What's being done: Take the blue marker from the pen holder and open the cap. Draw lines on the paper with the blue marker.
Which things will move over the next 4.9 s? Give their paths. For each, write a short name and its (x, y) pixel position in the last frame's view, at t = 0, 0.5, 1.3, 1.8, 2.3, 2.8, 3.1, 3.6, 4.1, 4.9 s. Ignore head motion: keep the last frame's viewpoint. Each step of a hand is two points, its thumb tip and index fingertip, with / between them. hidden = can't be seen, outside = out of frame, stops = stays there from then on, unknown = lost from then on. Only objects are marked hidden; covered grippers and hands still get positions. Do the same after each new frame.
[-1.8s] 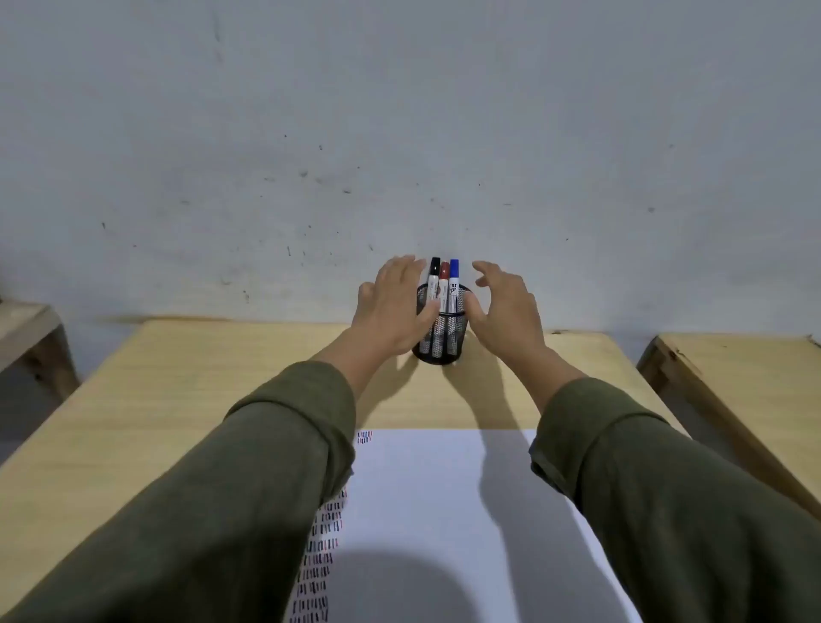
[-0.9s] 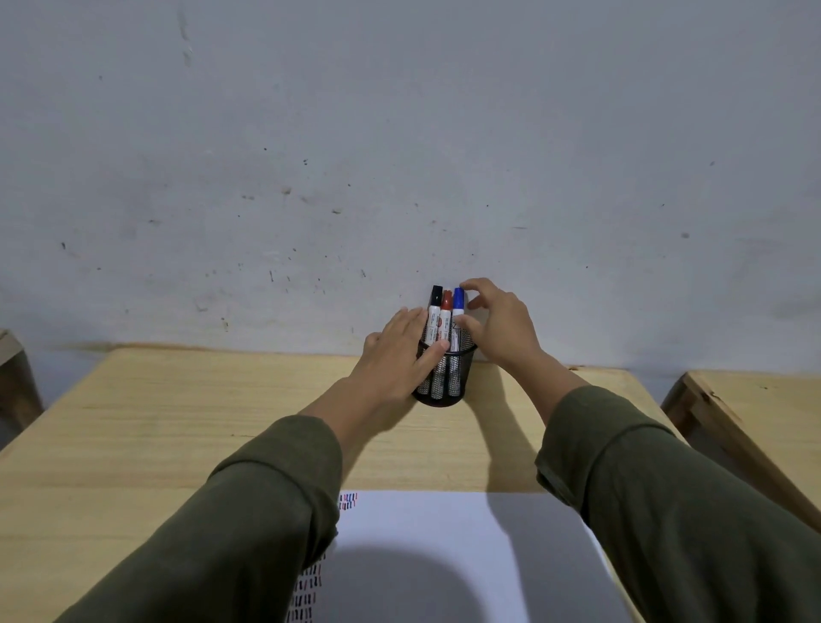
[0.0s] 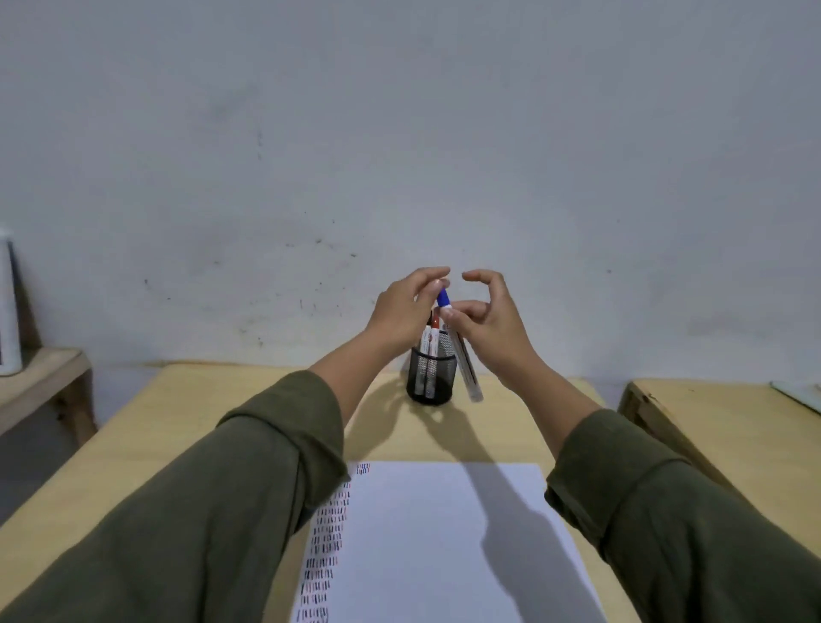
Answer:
blue marker: (459, 344) (446, 357) (490, 360) (491, 358) (482, 364) (432, 423) (409, 432) (415, 469) (412, 462) (403, 465)
blue marker cap: (443, 298) (389, 339) (425, 337) (427, 327) (410, 336) (291, 446) (287, 473) (284, 484) stops
left hand: (436, 281)/(449, 271) (387, 305)/(395, 331) (417, 322)/(424, 336) (433, 330)/(440, 303) (406, 321)/(412, 320) (306, 448)/(302, 445) (299, 475)/(293, 470) (319, 518)/(261, 470) (322, 520)/(253, 472) (325, 521)/(252, 470)
right hand: (443, 311)/(460, 282) (448, 363)/(450, 331) (473, 340)/(466, 336) (476, 332)/(463, 329) (462, 343)/(451, 338) (404, 402)/(402, 402) (383, 436)/(378, 427) (392, 447)/(383, 454) (381, 459)/(379, 455) (374, 461)/(372, 466)

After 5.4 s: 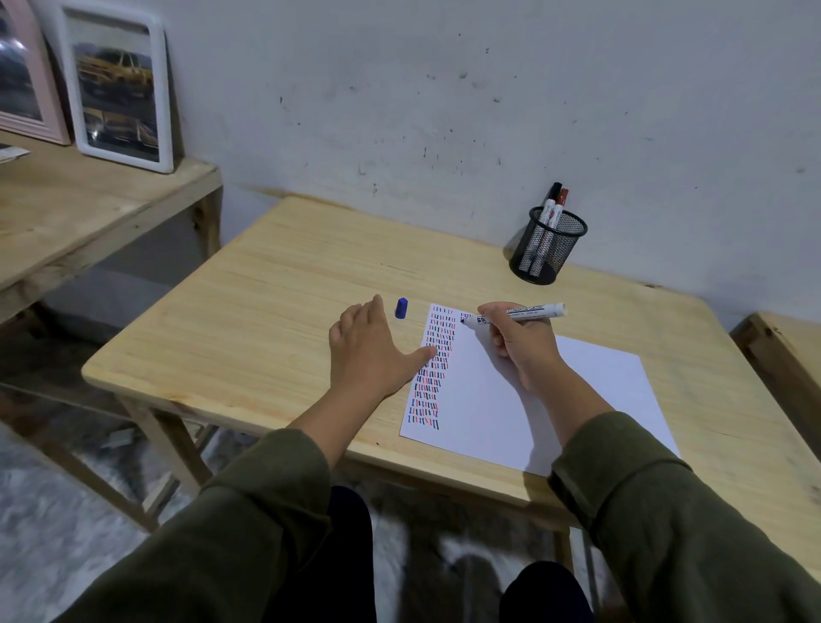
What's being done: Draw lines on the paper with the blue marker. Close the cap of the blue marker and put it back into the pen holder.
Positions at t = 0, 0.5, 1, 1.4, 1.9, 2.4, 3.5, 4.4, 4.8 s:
blue marker: (516, 315) (522, 316) (543, 307) (582, 254) (614, 234) (625, 220) (608, 203) (568, 226) (561, 236)
blue marker cap: (402, 308) (402, 308) (410, 300) (480, 227) (539, 208) (564, 193) (632, 136) (587, 183) (578, 196)
left hand: (435, 345)/(373, 290) (431, 339)/(378, 292) (396, 291)/(410, 290) (468, 221)/(484, 227) (527, 202)/(540, 209) (558, 178)/(562, 192) (588, 159)/(579, 150) (558, 218)/(543, 200) (558, 219)/(538, 200)
right hand: (483, 310)/(481, 313) (488, 308)/(488, 309) (522, 283)/(507, 290) (559, 229)/(543, 232) (599, 204)/(578, 208) (600, 189)/(580, 192) (610, 202)/(645, 145) (567, 221)/(582, 172) (562, 223)/(571, 185)

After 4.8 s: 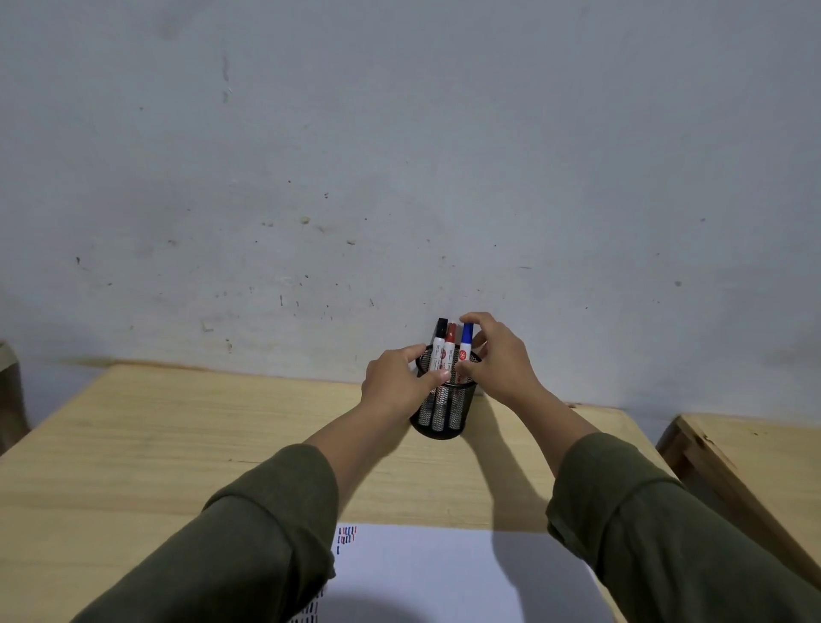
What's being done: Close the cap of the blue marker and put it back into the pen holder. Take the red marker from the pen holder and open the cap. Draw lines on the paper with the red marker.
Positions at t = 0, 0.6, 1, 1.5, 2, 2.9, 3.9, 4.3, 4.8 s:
red marker: (445, 372) (445, 373) (457, 374) (488, 340) (478, 411) (518, 456) (401, 573) (408, 598) (424, 567)
red marker cap: (450, 333) (452, 334) (469, 339) (478, 271) (381, 366) (397, 389) hidden hidden (241, 596)
left hand: (448, 368)/(424, 340) (448, 369)/(424, 341) (449, 369)/(428, 339) (436, 309)/(434, 296) (393, 334)/(397, 341) (389, 363)/(404, 353) (254, 574)/(252, 567) (272, 606)/(229, 536) outside/(218, 558)
right hand: (457, 363)/(458, 318) (454, 350)/(452, 315) (457, 354)/(468, 327) (476, 292)/(504, 271) (517, 401)/(473, 370) (481, 394)/(448, 394) (357, 550)/(353, 562) (367, 562)/(363, 575) (377, 558)/(376, 545)

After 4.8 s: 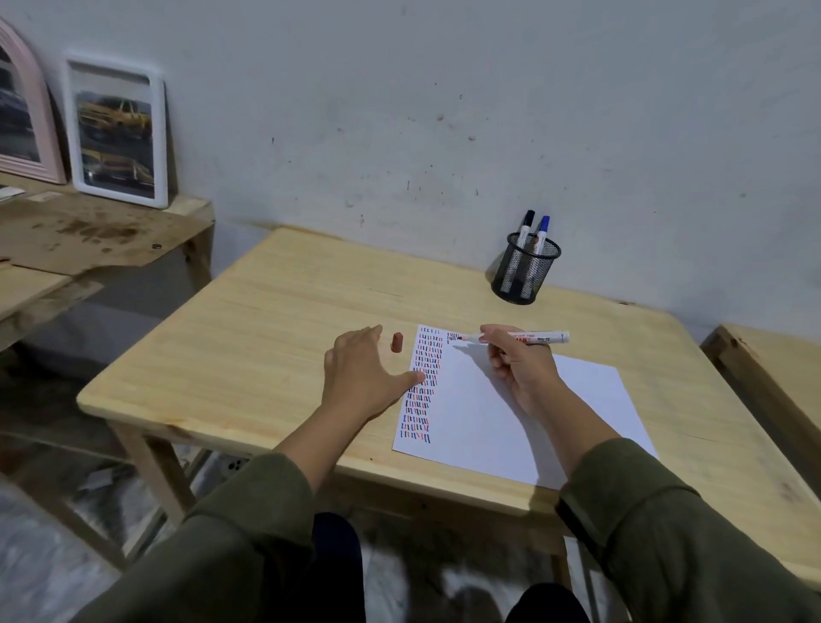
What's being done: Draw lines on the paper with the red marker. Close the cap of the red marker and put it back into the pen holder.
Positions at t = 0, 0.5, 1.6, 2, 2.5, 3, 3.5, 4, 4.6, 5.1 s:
red marker: (514, 338) (507, 332) (501, 332) (506, 333) (543, 309) (634, 239) (636, 238) (657, 216) (596, 241) (582, 187)
red marker cap: (396, 342) (396, 342) (396, 342) (396, 342) (445, 298) (503, 246) (529, 242) (542, 223) (538, 217) (588, 168)
left hand: (423, 371)/(378, 328) (424, 372)/(377, 330) (423, 372)/(378, 331) (420, 363)/(391, 331) (415, 309)/(422, 300) (500, 240)/(505, 237) (526, 230)/(531, 236) (538, 214)/(537, 217) (530, 209)/(535, 204) (524, 226)/(508, 215)
right hand: (481, 336)/(480, 331) (476, 335)/(474, 329) (471, 336)/(468, 332) (476, 332)/(473, 326) (503, 306)/(496, 301) (562, 246)/(547, 244) (567, 240)/(550, 239) (574, 223)/(556, 219) (579, 241)/(554, 234) (564, 210)/(599, 154)

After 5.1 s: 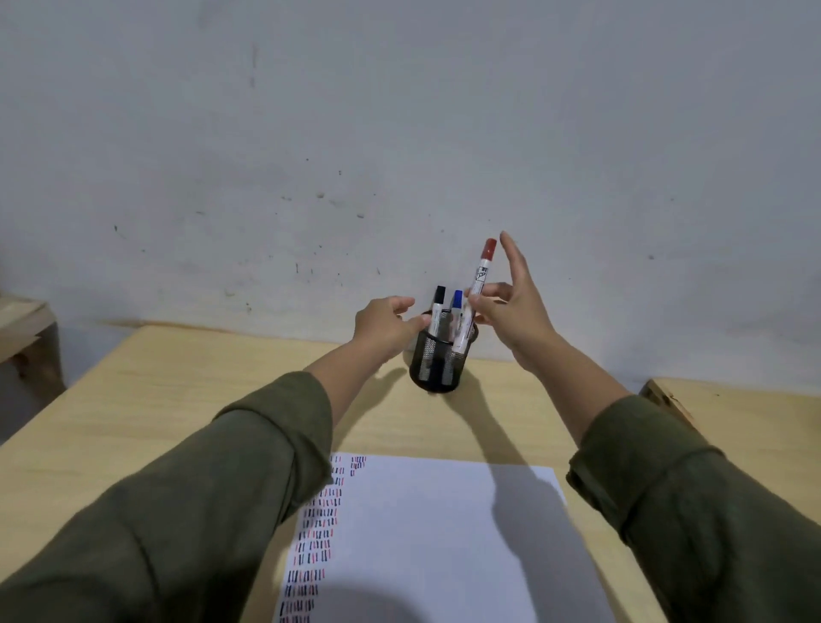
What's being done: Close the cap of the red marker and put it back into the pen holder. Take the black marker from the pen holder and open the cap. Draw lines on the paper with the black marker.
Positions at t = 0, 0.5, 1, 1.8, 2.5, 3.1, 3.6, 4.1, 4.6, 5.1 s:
red marker: (475, 295) (455, 302) (443, 332) stops
red marker cap: (489, 249) (464, 262) (449, 298) stops
black marker: (432, 331) (432, 331) (432, 331) (446, 304) (472, 383) (495, 414) (465, 423) (432, 451) (411, 482) (415, 472)
black marker cap: (439, 294) (439, 294) (439, 294) (462, 271) (418, 332) (409, 376) (384, 388) (282, 394) (288, 441) (293, 485)
left hand: (430, 315)/(413, 298) (439, 331)/(426, 311) (437, 330)/(425, 312) (435, 314)/(422, 299) (409, 308)/(412, 305) (397, 362)/(407, 342) (377, 364)/(388, 368) (274, 374)/(284, 376) (296, 486)/(294, 479) (315, 519)/(258, 464)
right hand: (470, 297)/(499, 232) (455, 303)/(466, 247) (446, 326)/(446, 291) (451, 288)/(478, 262) (484, 348)/(453, 337) (466, 375)/(440, 380) (435, 387)/(408, 398) (394, 431)/(371, 427) (365, 482)/(366, 481) (402, 437)/(376, 462)

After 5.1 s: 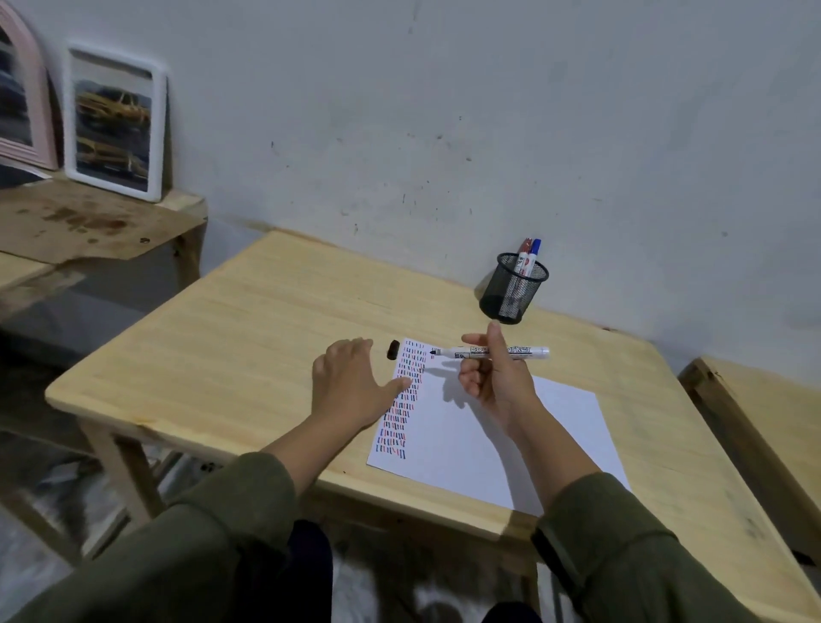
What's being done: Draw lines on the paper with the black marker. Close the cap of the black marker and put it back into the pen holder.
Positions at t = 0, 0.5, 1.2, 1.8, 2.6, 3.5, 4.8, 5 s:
black marker: (491, 352) (496, 344) (488, 347) (489, 347) (521, 342) (570, 296) (550, 270) (560, 239)
black marker cap: (393, 349) (393, 349) (393, 349) (393, 349) (410, 331) (500, 272) (569, 225) (584, 202)
left hand: (408, 374)/(366, 333) (408, 374)/(366, 337) (408, 374)/(367, 337) (407, 375)/(367, 338) (407, 319)/(414, 319) (498, 258)/(495, 268) (515, 247)/(510, 239) (519, 253)/(506, 240)
right hand: (487, 323)/(461, 340) (465, 350)/(469, 341) (455, 352)/(455, 347) (457, 352)/(455, 349) (500, 324)/(486, 324) (540, 275)/(524, 272) (546, 270)/(573, 225) (557, 242)/(594, 187)

